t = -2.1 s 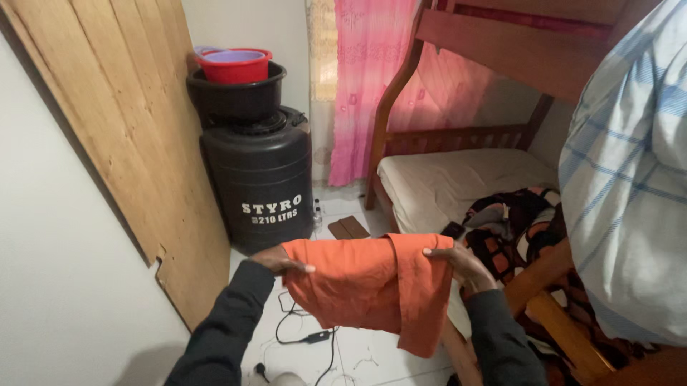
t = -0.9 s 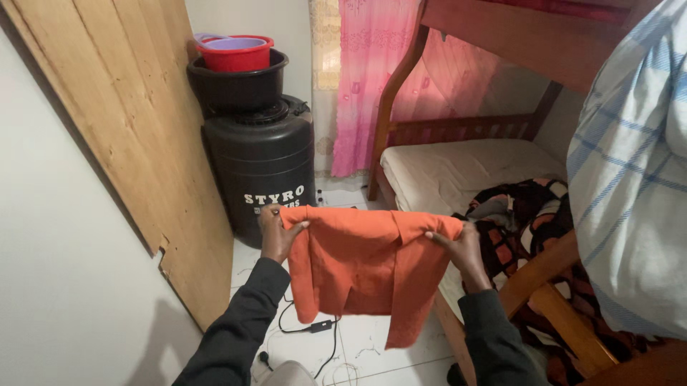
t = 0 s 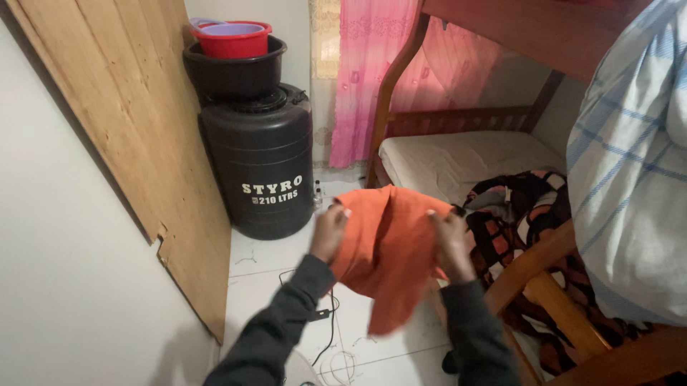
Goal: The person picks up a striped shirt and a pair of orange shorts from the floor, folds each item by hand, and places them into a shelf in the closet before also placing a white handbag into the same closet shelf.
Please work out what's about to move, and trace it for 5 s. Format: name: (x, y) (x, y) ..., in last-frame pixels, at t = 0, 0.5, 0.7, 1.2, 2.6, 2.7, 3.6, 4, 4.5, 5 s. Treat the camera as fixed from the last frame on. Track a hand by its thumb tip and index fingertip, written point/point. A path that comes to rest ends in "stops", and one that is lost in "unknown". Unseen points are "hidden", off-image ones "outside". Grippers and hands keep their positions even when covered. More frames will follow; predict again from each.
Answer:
orange shorts: (389, 247) (381, 225) (372, 248) (385, 229) (408, 283) (417, 272) (500, 274) (542, 336) outside outside
left hand: (348, 213)/(344, 220) (358, 218)/(361, 215) (357, 221)/(355, 214) (361, 202)/(362, 190) (368, 270)/(382, 268) (378, 264)/(392, 258) (471, 262)/(481, 261) (508, 306)/(526, 304) outside outside
right hand: (430, 213)/(428, 221) (343, 234)/(353, 209) (384, 233)/(379, 227) (413, 289)/(367, 297) (467, 261)/(435, 272) (503, 260)/(471, 266) (550, 315)/(551, 306) outside outside unknown

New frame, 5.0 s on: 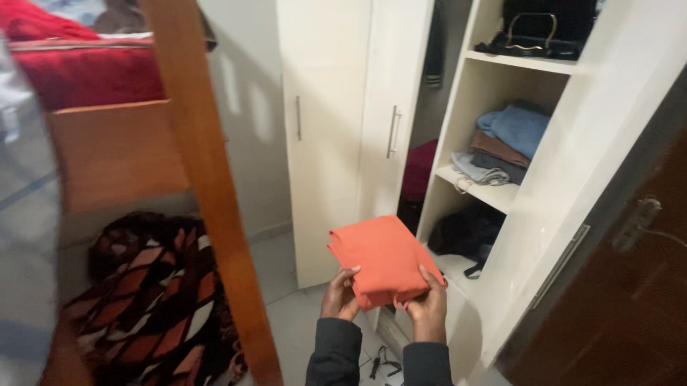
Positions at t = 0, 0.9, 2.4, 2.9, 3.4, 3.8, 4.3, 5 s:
orange shorts: (384, 261) (429, 185) (489, 123) (488, 105) (488, 105) (488, 105) hidden hidden
left hand: (353, 271)/(350, 268) (404, 190)/(408, 182) (470, 113)/(487, 115) (463, 115)/(473, 121) (445, 123)/(471, 120) (466, 125)/(499, 118) (528, 216)/(586, 243) outside
right hand: (423, 269)/(423, 262) (459, 218)/(460, 216) (504, 129)/(510, 127) (543, 133)/(530, 137) (511, 131)/(513, 123) (534, 144)/(552, 130) (469, 324)/(556, 367) unknown

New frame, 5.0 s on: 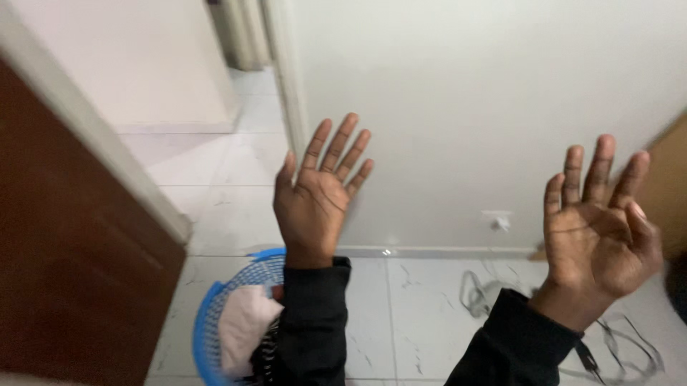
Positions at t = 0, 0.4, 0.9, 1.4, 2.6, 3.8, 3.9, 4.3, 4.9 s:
white handbag: (491, 297) (491, 297) (491, 297) (491, 297) (491, 297) (606, 312) (614, 292) outside outside
left hand: (290, 150)/(331, 118) (439, 140)/(450, 122) (576, 152)/(584, 138) (629, 187)/(632, 183) (571, 282)/(569, 288) (561, 317)/(557, 326) (571, 308)/(566, 317) (579, 298)/(567, 300) (682, 264)/(661, 263)
right hand: (632, 211)/(641, 162) outside outside outside outside/(563, 378) (607, 373)/(604, 369) (625, 361)/(617, 356) outside outside

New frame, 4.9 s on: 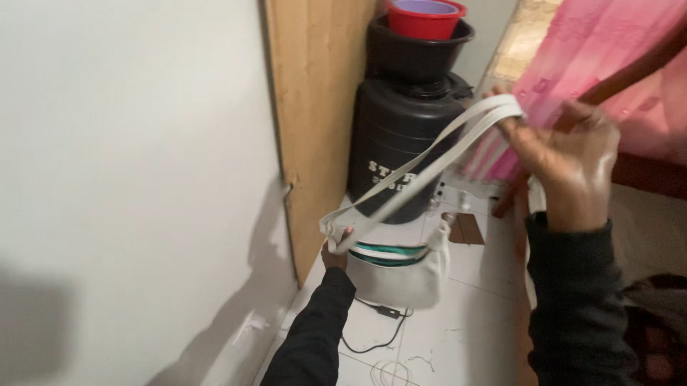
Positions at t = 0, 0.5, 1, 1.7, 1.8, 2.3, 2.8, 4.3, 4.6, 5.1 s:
white handbag: (395, 270) (434, 294) (402, 238) (397, 258) (394, 259) (396, 278) (406, 284) (425, 258) (431, 256) (418, 251)
left hand: (352, 231)/(344, 234) (388, 228)/(395, 238) (382, 215)/(369, 219) (384, 226)/(371, 232) (387, 229)/(373, 234) (392, 240)/(384, 242) (400, 243)/(392, 243) (387, 213)/(382, 209) (404, 227)/(369, 226) (465, 245)/(465, 238)
right hand: (520, 139)/(515, 110) (450, 189)/(437, 190) (414, 246)/(415, 243) (415, 254)/(436, 239) (417, 254)/(430, 244) (425, 264)/(430, 258) (438, 267)/(437, 262) (474, 215)/(474, 208) (478, 209)/(473, 208) (480, 211)/(476, 208)

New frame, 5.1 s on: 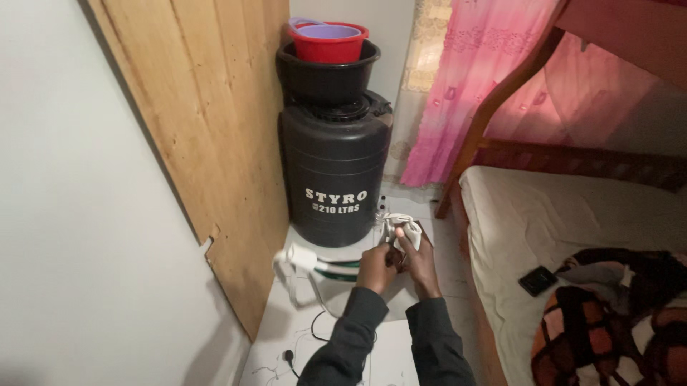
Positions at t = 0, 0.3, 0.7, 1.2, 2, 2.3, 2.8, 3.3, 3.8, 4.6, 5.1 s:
white handbag: (346, 283) (381, 311) (390, 284) (389, 282) (388, 301) (383, 299) (372, 311) (394, 315) (393, 309) (364, 318) (382, 312)
left hand: (396, 264)/(395, 256) (392, 279)/(394, 277) (382, 277)/(379, 278) (348, 268)/(339, 254) (415, 258)/(413, 226) (399, 250)/(402, 230) (367, 247)/(350, 243) (351, 250)/(337, 252) (349, 251)/(336, 250) (346, 253)/(331, 254) (346, 253)/(335, 258)
right hand: (399, 231)/(398, 227) (390, 244)/(392, 237) (405, 238)/(403, 229) (423, 242)/(420, 223) (407, 250)/(399, 229) (393, 249)/(388, 236) (380, 273)/(381, 273) (348, 280)/(351, 293) (356, 283)/(362, 284) (345, 275)/(349, 288) (349, 284)/(348, 285)

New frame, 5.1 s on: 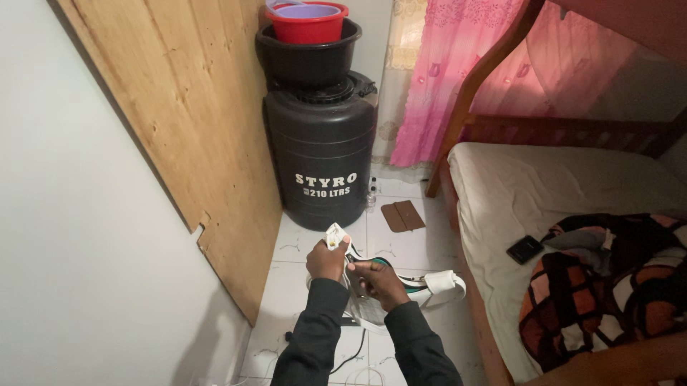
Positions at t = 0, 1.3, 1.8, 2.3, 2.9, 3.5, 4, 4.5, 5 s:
white handbag: (386, 295) (365, 298) (372, 283) (413, 284) (422, 286) (418, 289) (392, 294) (385, 275) (404, 264)
left hand: (348, 238)/(337, 243) (344, 245)/(328, 238) (339, 241)/(324, 243) (393, 268)/(378, 263) (395, 269)/(382, 265) (390, 256)/(371, 261) (365, 247)/(353, 249) (346, 256)/(332, 256) (363, 274)/(352, 258)
right hand: (353, 269)/(351, 270) (375, 288)/(382, 291) (410, 269)/(413, 269) (451, 256)/(456, 234) (475, 237)/(481, 221) (477, 236)/(483, 236) (434, 263)/(433, 265) (439, 233)/(443, 227) (422, 199)/(414, 193)

